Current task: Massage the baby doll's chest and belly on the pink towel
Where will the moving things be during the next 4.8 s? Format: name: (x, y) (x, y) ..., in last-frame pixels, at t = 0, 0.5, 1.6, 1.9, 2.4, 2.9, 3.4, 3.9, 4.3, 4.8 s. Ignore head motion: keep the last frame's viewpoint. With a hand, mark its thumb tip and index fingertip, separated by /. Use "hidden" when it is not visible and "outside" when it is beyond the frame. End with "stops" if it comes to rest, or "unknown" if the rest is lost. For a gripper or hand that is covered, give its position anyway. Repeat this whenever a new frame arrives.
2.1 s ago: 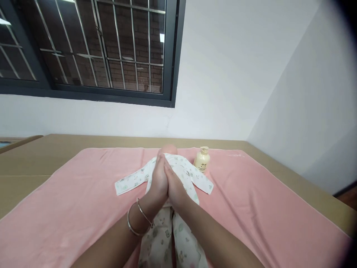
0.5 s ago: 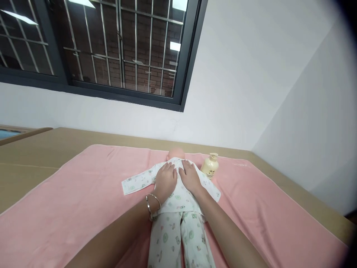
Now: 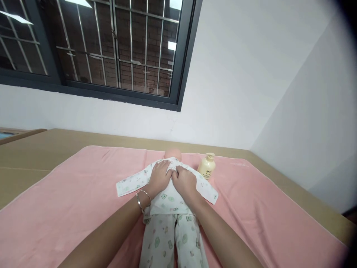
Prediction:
left hand: (170, 169)/(172, 162) (170, 169)/(171, 167) (170, 169)/(171, 172) (170, 170)/(170, 172) (168, 169)/(168, 162) (170, 170)/(170, 164) (170, 170)/(170, 167) (168, 171)/(168, 169) (168, 170)/(170, 169) (168, 171)/(170, 167)
right hand: (176, 171)/(176, 173) (176, 169)/(176, 163) (177, 168)/(176, 164) (178, 169)/(176, 169) (176, 170)/(173, 166) (176, 168)/(175, 163) (176, 169)/(174, 163) (176, 170)/(176, 172) (174, 171)/(173, 171) (175, 170)/(172, 168)

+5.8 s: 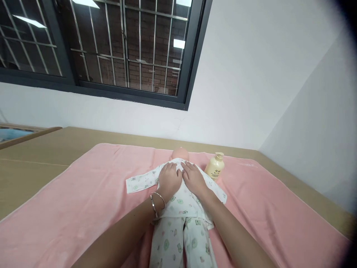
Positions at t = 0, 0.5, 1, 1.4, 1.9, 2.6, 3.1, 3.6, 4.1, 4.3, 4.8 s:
right hand: (185, 170)/(180, 163) (184, 171)/(184, 168) (185, 170)/(185, 164) (185, 170)/(183, 162) (185, 170)/(183, 164) (185, 170)/(183, 165) (186, 170)/(187, 168) (186, 170)/(184, 169) (185, 170)/(183, 163) (184, 171)/(181, 165) (186, 171)/(183, 167)

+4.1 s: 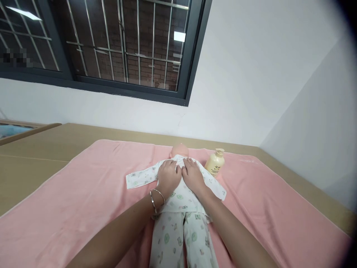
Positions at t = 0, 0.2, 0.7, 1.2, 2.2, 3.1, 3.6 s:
left hand: (177, 166)/(178, 164) (177, 164)/(176, 161) (177, 165)/(175, 160) (175, 165)/(178, 161) (173, 163)/(176, 160) (193, 150)/(199, 151) (198, 143)/(207, 147)
right hand: (184, 166)/(183, 159) (183, 167)/(181, 161) (185, 167)/(183, 163) (185, 168)/(182, 159) (180, 170)/(181, 161) (239, 151)/(235, 140) (218, 156)/(215, 147)

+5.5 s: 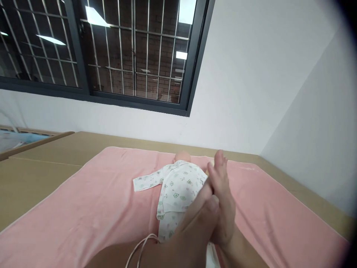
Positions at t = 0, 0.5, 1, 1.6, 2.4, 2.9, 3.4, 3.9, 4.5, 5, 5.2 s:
right hand: (213, 204)/(211, 163) (154, 244)/(149, 216) (204, 227)/(200, 179) (181, 177)/(177, 165) (188, 171)/(188, 165) (187, 171)/(189, 164) (187, 174)/(188, 169) (186, 173)/(186, 164) (187, 174)/(185, 175) (187, 174)/(188, 167) (187, 174)/(187, 166)

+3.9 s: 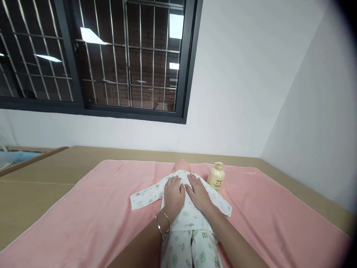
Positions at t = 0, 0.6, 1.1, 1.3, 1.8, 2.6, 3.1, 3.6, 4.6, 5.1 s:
right hand: (187, 184)/(186, 174) (188, 185)/(186, 186) (187, 185)/(188, 176) (187, 185)/(188, 176) (188, 186)/(187, 181) (187, 185)/(187, 175) (187, 186)/(187, 178) stops

